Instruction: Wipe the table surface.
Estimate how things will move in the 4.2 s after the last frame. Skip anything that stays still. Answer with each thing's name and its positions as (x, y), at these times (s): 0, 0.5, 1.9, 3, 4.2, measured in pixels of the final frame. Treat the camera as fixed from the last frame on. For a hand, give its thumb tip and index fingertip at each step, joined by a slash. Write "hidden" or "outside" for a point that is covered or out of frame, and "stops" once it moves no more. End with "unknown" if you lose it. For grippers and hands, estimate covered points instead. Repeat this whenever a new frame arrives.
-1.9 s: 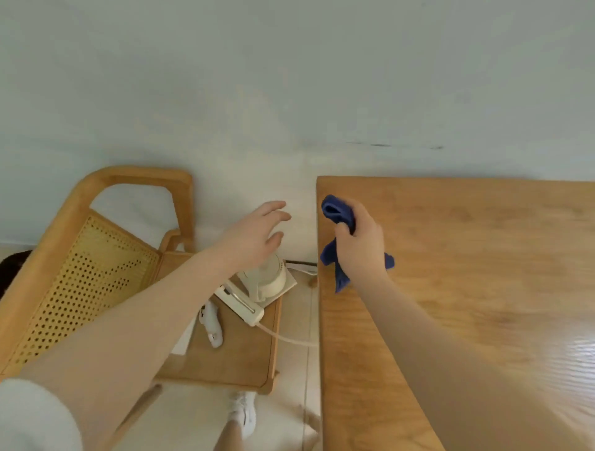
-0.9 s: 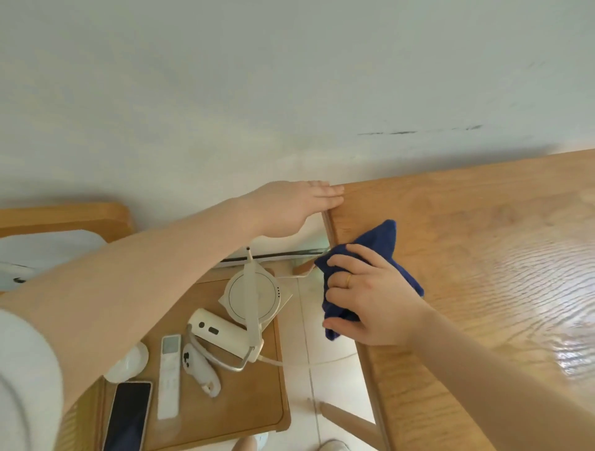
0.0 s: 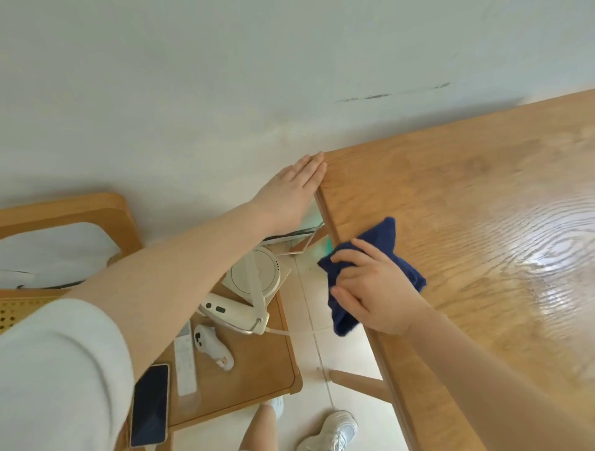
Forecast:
dark blue cloth rag: (369, 267) (390, 324) (431, 448) outside outside
left hand: (294, 196)/(323, 156) (329, 266)/(361, 237) (363, 401)/(409, 371) (372, 424)/(425, 393) outside
right hand: (335, 281)/(346, 301) (360, 344)/(361, 357) (402, 449)/(428, 417) outside outside

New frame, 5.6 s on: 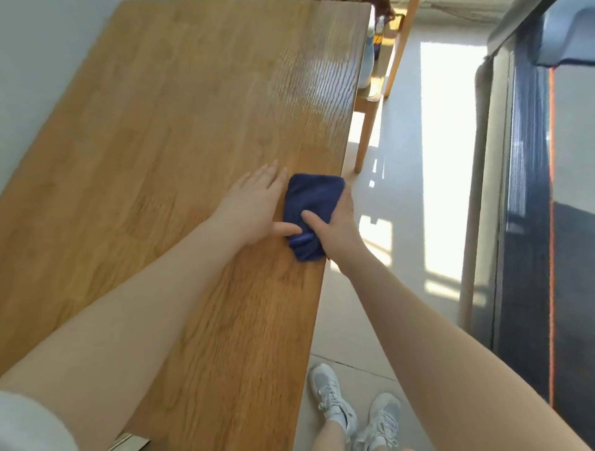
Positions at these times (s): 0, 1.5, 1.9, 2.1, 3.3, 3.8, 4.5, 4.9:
dark blue cloth rag: (312, 212) (325, 128) (329, 122) (340, 63) (345, 43) (354, 28) (296, 27) (294, 26)
left hand: (302, 228)/(284, 162) (307, 223)/(285, 158) (321, 130)/(300, 69) (322, 103)/(302, 37) (346, 76)/(307, 35) (352, 22)/(313, 21) (319, 28)/(254, 3) (318, 25)/(253, 3)
right hand: (301, 210)/(339, 181) (319, 128)/(355, 95) (323, 123)/(355, 86) (335, 60)/(368, 32) (336, 50)/(362, 17) (354, 25)/(351, 13) (285, 19)/(270, 17) (286, 20)/(267, 14)

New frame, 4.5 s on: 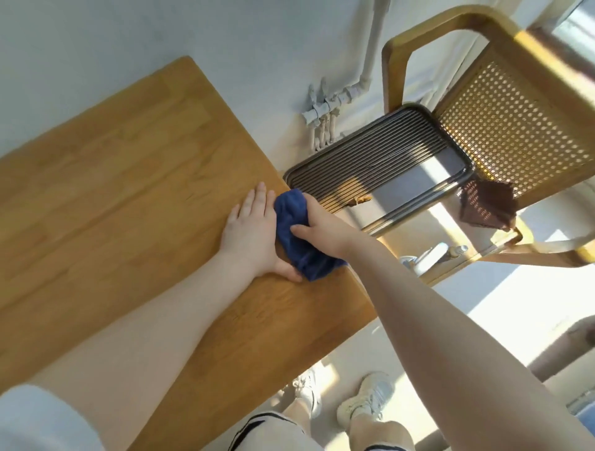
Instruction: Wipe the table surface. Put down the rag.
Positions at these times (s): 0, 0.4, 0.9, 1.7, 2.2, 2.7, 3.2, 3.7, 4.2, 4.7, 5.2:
dark blue cloth rag: (302, 235) (300, 234) (284, 220) (275, 203) (261, 182) (230, 139) (206, 109) (195, 88) (229, 130) (303, 241) (291, 286)
left hand: (304, 277)/(270, 184) (304, 276)/(267, 185) (306, 276)/(251, 188) (246, 213)/(226, 167) (224, 181)/(184, 115) (222, 179)/(183, 112) (192, 137)/(161, 81) (192, 139)/(166, 80) (189, 133)/(151, 88) (258, 220)/(237, 186) (275, 312)/(258, 278)
right hand: (289, 227)/(291, 197) (290, 228)/(290, 192) (275, 224)/(277, 170) (269, 194)/(267, 154) (247, 177)/(256, 139) (220, 132)/(222, 114) (198, 103)/(200, 89) (189, 82)/(185, 71) (220, 125)/(213, 109) (294, 239)/(287, 203) (263, 273)/(260, 243)

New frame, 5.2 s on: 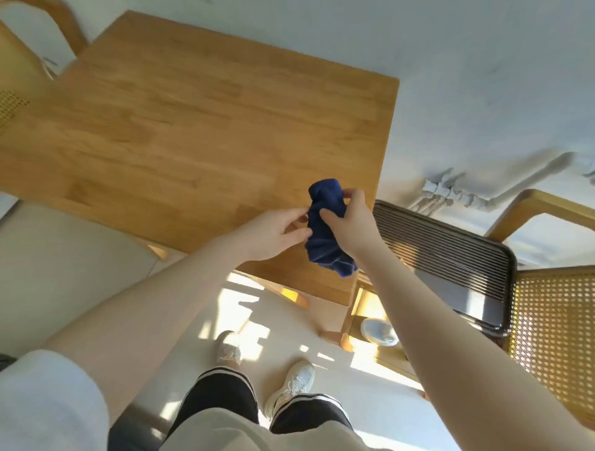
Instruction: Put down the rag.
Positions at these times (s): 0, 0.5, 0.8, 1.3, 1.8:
dark blue cloth rag: (328, 228) (38, 145) outside outside outside
left hand: (311, 227)/(317, 208) (22, 143)/(15, 130) outside outside outside
right hand: (325, 205)/(337, 193) (38, 106)/(38, 109) outside outside outside

